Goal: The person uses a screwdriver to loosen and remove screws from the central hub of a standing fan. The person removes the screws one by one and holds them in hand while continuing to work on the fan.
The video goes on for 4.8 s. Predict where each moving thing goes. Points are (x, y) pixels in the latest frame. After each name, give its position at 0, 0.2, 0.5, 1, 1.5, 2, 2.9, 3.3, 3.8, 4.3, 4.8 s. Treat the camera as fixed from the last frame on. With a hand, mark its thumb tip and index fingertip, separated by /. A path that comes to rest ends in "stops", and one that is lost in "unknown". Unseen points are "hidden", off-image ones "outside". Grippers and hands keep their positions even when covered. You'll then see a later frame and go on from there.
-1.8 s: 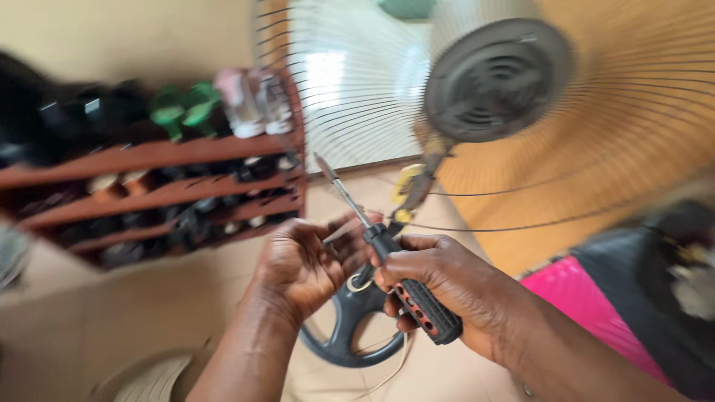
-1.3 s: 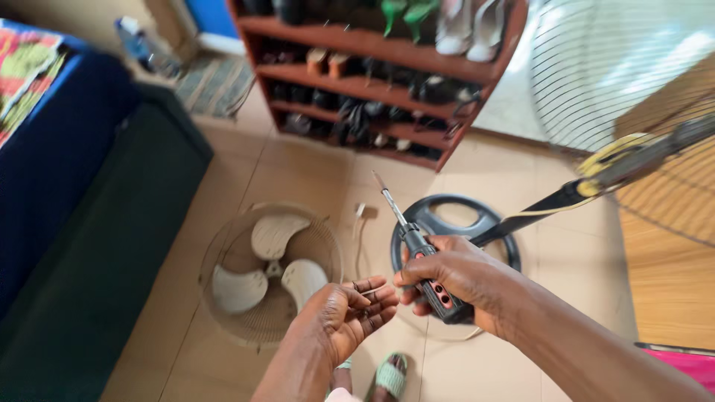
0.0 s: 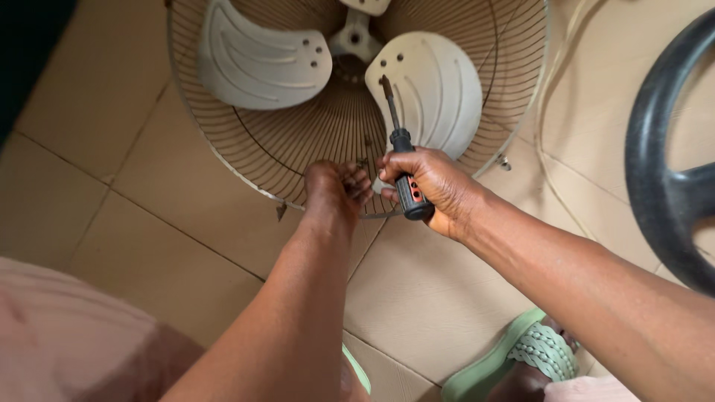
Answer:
black and red screwdriver: (403, 154) (390, 140) (376, 147) (353, 201) (436, 209) (525, 162) (570, 147) (579, 149) (579, 139) (569, 143) (571, 139)
dark wire rear fan grille: (590, 14) (590, 14) (590, 14) (590, 14) (590, 14) (590, 14) (651, 13) (651, 23) (643, 35) (641, 34) (657, 20)
small metal screw: (351, 185) (342, 150) hidden hidden hidden hidden hidden hidden hidden hidden hidden
left hand: (336, 174)/(351, 168) (315, 159)/(320, 158) (311, 166)/(327, 155) (289, 211)/(310, 196) (348, 214)/(371, 202) (436, 101)/(459, 102) (504, 67)/(522, 67) (518, 62)/(535, 65) (433, 95)/(441, 117) (391, 98)/(386, 102) (396, 95)/(388, 95)
right hand: (385, 170)/(386, 164) (371, 159)/(372, 151) (358, 164)/(355, 159) (334, 221)/(330, 212) (416, 223)/(403, 214) (536, 139)/(500, 159) (578, 137)/(549, 168) (595, 137)/(557, 159) (606, 128)/(554, 139) (587, 136)/(549, 138) (559, 133)/(546, 161)

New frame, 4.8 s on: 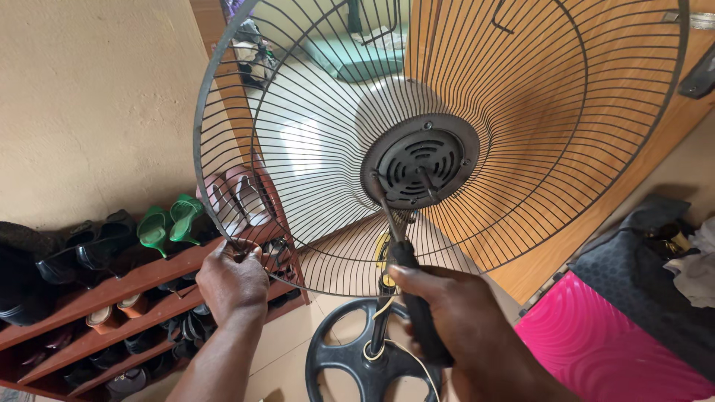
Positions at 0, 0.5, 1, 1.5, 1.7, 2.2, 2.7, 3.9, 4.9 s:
black and red screwdriver: (409, 268) (406, 269) (412, 262) (419, 249) (419, 246) (423, 248) (420, 245) (414, 244) (385, 260)
left hand: (257, 250)/(250, 250) (258, 248)/(252, 250) (265, 253)/(263, 252) (264, 249)/(262, 249) (266, 247)/(265, 249) (332, 229)/(371, 234) (357, 185)/(385, 185) (361, 186)/(379, 182) (387, 190)/(391, 198)
right hand: (396, 269)/(399, 294) (422, 265)/(393, 274) (423, 249)/(407, 264) (430, 228)/(425, 252) (409, 253)/(408, 254) (404, 267)/(427, 242) (401, 264)/(417, 250) (411, 242)/(409, 254) (383, 285)/(376, 301)

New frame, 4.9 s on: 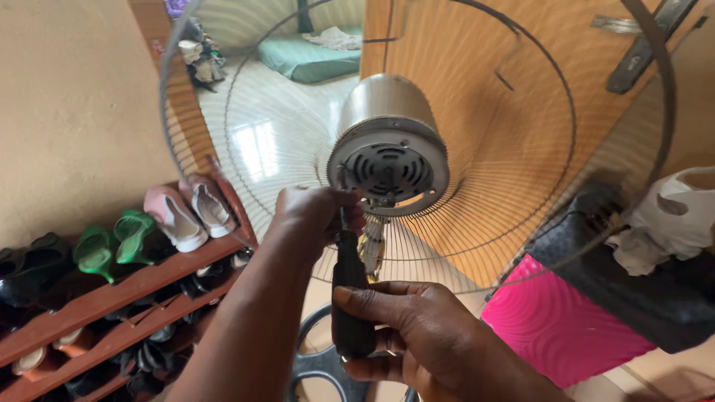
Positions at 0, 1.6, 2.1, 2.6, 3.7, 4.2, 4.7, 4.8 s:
black and red screwdriver: (350, 266) (380, 259) (380, 257) (384, 248) (372, 258) (383, 251) (394, 251) (394, 250)
dark wire rear fan grille: (389, 170) (390, 179) (387, 160) (398, 154) (396, 155) (396, 157) stops
left hand: (349, 193)/(353, 200) outside outside outside outside outside outside outside
right hand: (349, 292)/(343, 309) (386, 264)/(370, 284) (395, 257)/(367, 269) (396, 244)/(377, 261) (378, 256)/(379, 278) (382, 256)/(384, 281) (403, 240)/(392, 270) (409, 246)/(392, 274)

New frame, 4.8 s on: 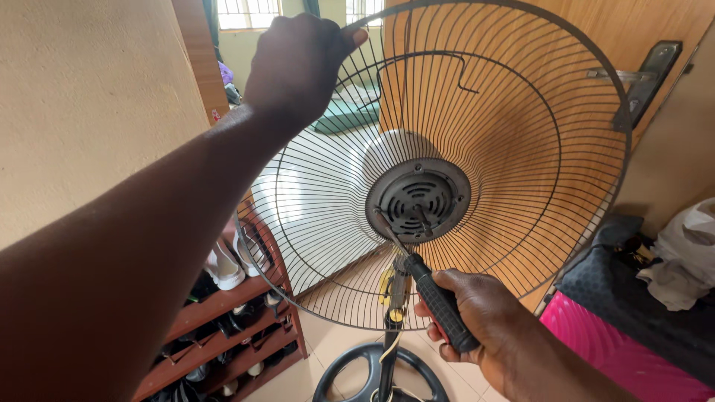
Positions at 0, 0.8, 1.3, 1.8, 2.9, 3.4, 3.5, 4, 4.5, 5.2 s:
black and red screwdriver: (423, 279) (414, 279) (416, 280) (411, 277) (413, 285) (415, 288) (408, 287) (415, 284) stops
left hand: (359, 34)/(342, 54) (316, 63)/(334, 46) (314, 65)/(316, 64) (314, 62)/(317, 61) (333, 51)/(345, 36) (317, 51)/(345, 34) (323, 50)/(346, 33) (329, 48)/(347, 36) (339, 52)/(349, 42) (327, 48)/(342, 32)
right hand: (437, 276)/(423, 301) (413, 275)/(412, 289) (422, 272)/(407, 286) (419, 275)/(414, 290) (421, 279)/(408, 306) (404, 286)/(406, 310) (400, 285)/(407, 309) (419, 285)/(412, 298) (409, 278)/(412, 304) (422, 283)/(410, 306)

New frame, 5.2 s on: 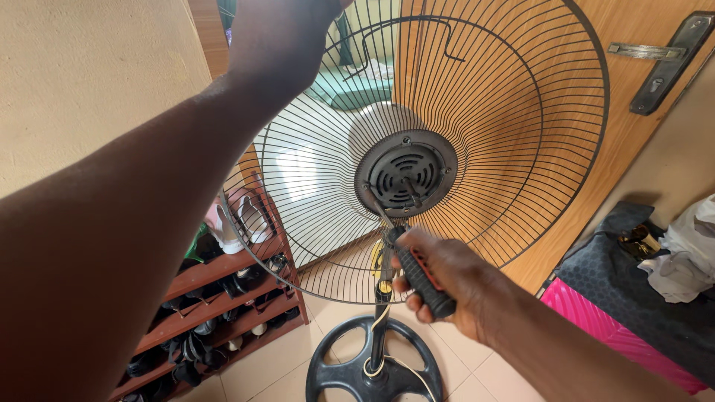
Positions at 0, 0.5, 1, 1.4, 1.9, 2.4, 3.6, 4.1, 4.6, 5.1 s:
black and red screwdriver: (404, 250) (403, 256) (402, 242) (404, 245) (407, 249) (412, 251) (399, 251) (386, 260) (386, 263) (397, 257)
left hand: (322, 6)/outside (321, 9)/outside (334, 3)/outside (339, 7)/outside (315, 7)/outside (315, 8)/outside (316, 6)/outside (300, 32)/(304, 39) (300, 29)/(303, 34) (302, 20)/(332, 7)
right hand: (408, 247)/(396, 268) (390, 260)/(399, 278) (403, 232)/(404, 253) (410, 234)/(397, 261) (402, 247)/(405, 265) (409, 254)/(410, 267) (417, 242)/(398, 276) (377, 260)/(381, 284) (396, 262)/(382, 284) (401, 249)/(388, 277)

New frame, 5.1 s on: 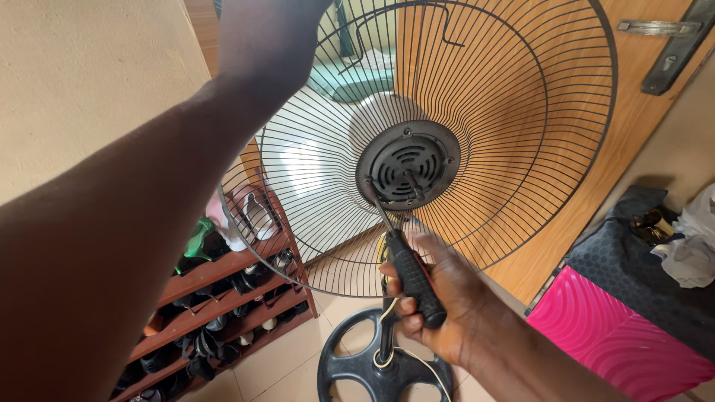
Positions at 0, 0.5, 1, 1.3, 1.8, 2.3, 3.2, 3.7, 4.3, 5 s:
black and red screwdriver: (401, 252) (405, 256) (398, 252) (408, 248) (402, 254) (384, 255) (404, 261) (405, 249) (409, 246) (398, 250)
left hand: (294, 12)/outside (293, 15)/(316, 2) (294, 12)/(301, 15) (293, 14)/(315, 2) outside (290, 9)/outside (296, 13)/(313, 3) (299, 2)/outside stops
right hand: (405, 244)/(392, 273) (396, 257)/(402, 276) (408, 245)/(396, 272) (396, 252)/(404, 269) (407, 248)/(404, 272) (396, 258)/(384, 270) (416, 261)/(410, 281) (416, 243)/(409, 261) (423, 239)/(409, 254) (394, 252)/(393, 270)

